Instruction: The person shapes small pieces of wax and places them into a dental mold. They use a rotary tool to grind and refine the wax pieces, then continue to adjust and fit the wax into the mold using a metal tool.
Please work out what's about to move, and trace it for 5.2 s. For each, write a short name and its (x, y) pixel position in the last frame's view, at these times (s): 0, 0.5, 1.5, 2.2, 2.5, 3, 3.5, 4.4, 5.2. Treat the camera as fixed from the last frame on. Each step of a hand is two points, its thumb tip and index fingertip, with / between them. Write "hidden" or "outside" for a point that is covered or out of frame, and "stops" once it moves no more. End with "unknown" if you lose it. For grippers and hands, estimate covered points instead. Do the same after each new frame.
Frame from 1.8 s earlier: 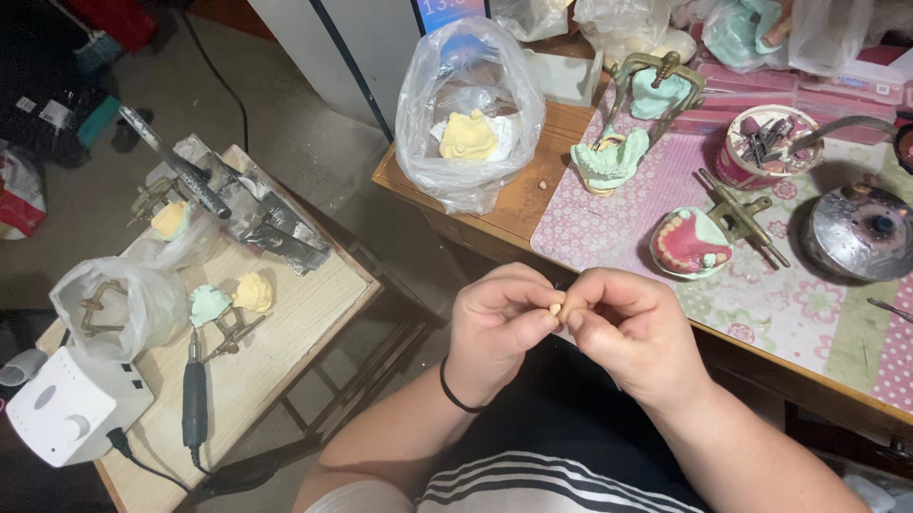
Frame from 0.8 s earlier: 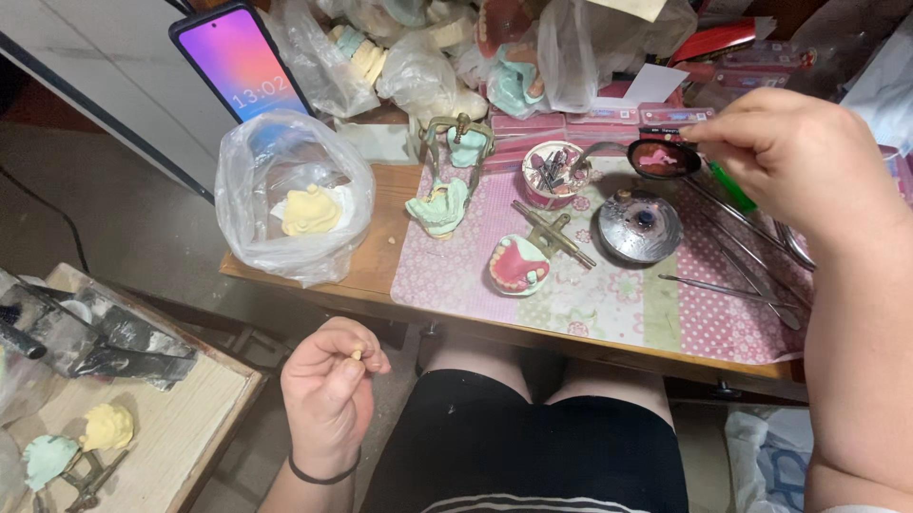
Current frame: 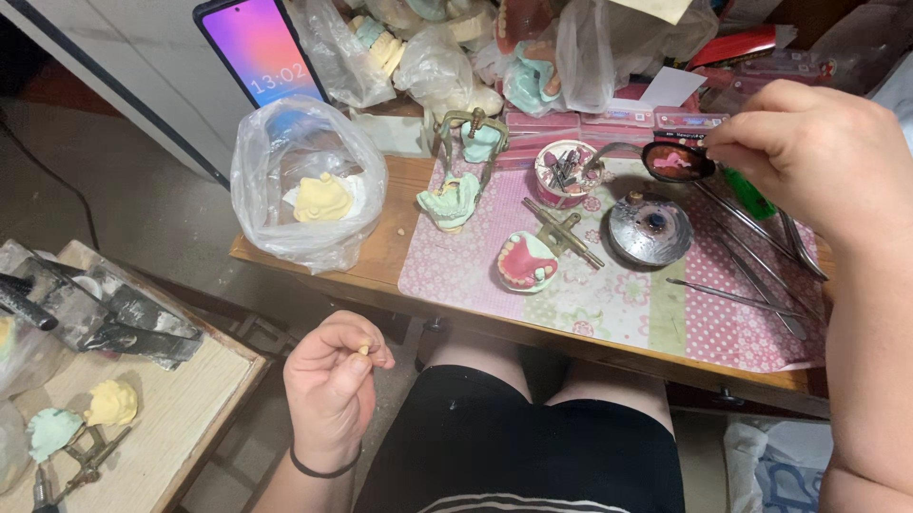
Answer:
small cream tooth-shaped wax piece: (364, 349) (360, 353) (362, 384) hidden hidden hidden outside hidden (185, 488)
dark rotary handpiece with pink bur: (43, 499) (43, 499) (43, 499) (43, 499) (43, 499) outside outside (146, 509) outside
left hand: (369, 355)/(366, 348) (365, 360)/(362, 351) (370, 385)/(364, 380) (286, 452)/(281, 438) (192, 449)/(198, 434) (122, 509)/(129, 496) outside outside (196, 490)/(182, 478)
right hand: (715, 141)/(721, 141) (726, 148)/(728, 145) (729, 197)/(717, 222) (308, 419)/(326, 436) (270, 402)/(263, 415) (214, 479)/(217, 492) (141, 494)/(129, 510) (247, 403)/(250, 428) (220, 484)/(263, 463)

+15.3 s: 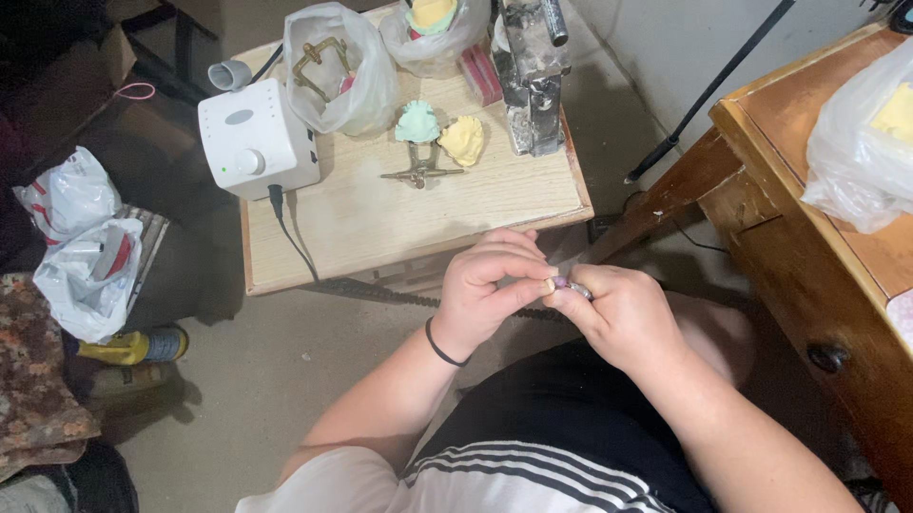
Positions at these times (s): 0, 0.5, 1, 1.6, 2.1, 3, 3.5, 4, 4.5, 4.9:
small cream tooth-shaped wax piece: (551, 284) (549, 284) (549, 284) (549, 278) (561, 289) (562, 286) (482, 264) hidden hidden hidden
dark rotary handpiece with pink bur: (582, 292) (581, 293) (580, 293) (606, 286) (608, 294) (606, 291) (609, 269) (586, 280) (604, 275) (590, 278)
left hand: (552, 287)/(552, 271) (553, 287)/(549, 273) (553, 287)/(548, 272) (552, 283)/(550, 268) (565, 290)/(563, 277) (558, 286)/(556, 275) (485, 261)/(481, 256) (317, 189)/(326, 182) (339, 188)/(345, 189) (565, 338)/(570, 333)
right hand: (548, 289)/(574, 305) (550, 287)/(575, 303) (550, 285)/(579, 302) (570, 284)/(575, 296) (566, 291)/(568, 297) (575, 290)/(573, 291) (568, 280)/(587, 282) (556, 288)/(561, 218) (562, 281)/(566, 232) (581, 226)/(591, 196)

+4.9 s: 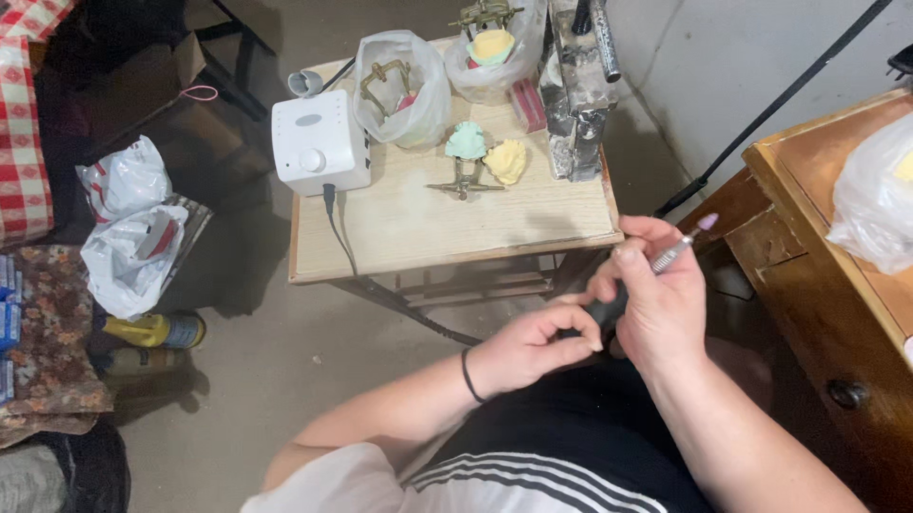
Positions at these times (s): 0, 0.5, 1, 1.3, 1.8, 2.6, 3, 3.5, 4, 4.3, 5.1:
dark rotary handpiece with pink bur: (616, 296) (399, 195) (410, 190) (407, 206) stops
left hand: (592, 346)/(596, 343) (407, 235)/(407, 233) (420, 214)/(418, 211) (480, 222)/(473, 248) (719, 310)/(725, 307) outside outside outside outside outside outside
right hand: (615, 244)/(626, 218) (590, 272)/(598, 233) (597, 269)/(592, 268) (603, 279)/(599, 290) (760, 385)/(769, 351) outside outside outside outside outside outside

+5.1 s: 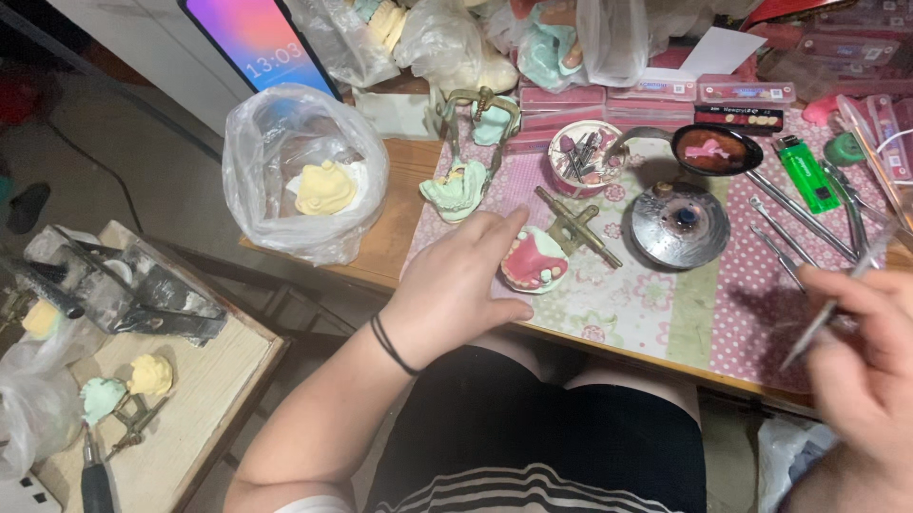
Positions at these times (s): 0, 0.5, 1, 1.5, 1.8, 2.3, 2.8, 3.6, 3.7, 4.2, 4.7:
pink wax denture model on brass articulator: (536, 258) (541, 265) (542, 233) (563, 212) (570, 225) (581, 229) (577, 226) stops
slim metal wax spatula: (835, 302) (797, 268) (844, 240) (854, 214) (850, 219) (721, 292) (688, 321) (830, 208) (831, 207) (721, 297) (685, 312)
left hand: (528, 317)/(524, 211) (546, 312)/(533, 229) (564, 283)/(534, 195) (592, 250)/(549, 167) (596, 265)/(550, 178) (603, 274)/(563, 180) (601, 271)/(558, 180) stops
right hand: (817, 334)/(811, 277) (796, 262)/(770, 242) (865, 235)/(845, 234) (850, 196)/(824, 198) (877, 212)/(848, 211) (747, 307)/(723, 289) (692, 339)/(682, 325) (859, 197)/(817, 196) (858, 196)/(818, 197) (737, 314)/(711, 294) (695, 336)/(676, 312)

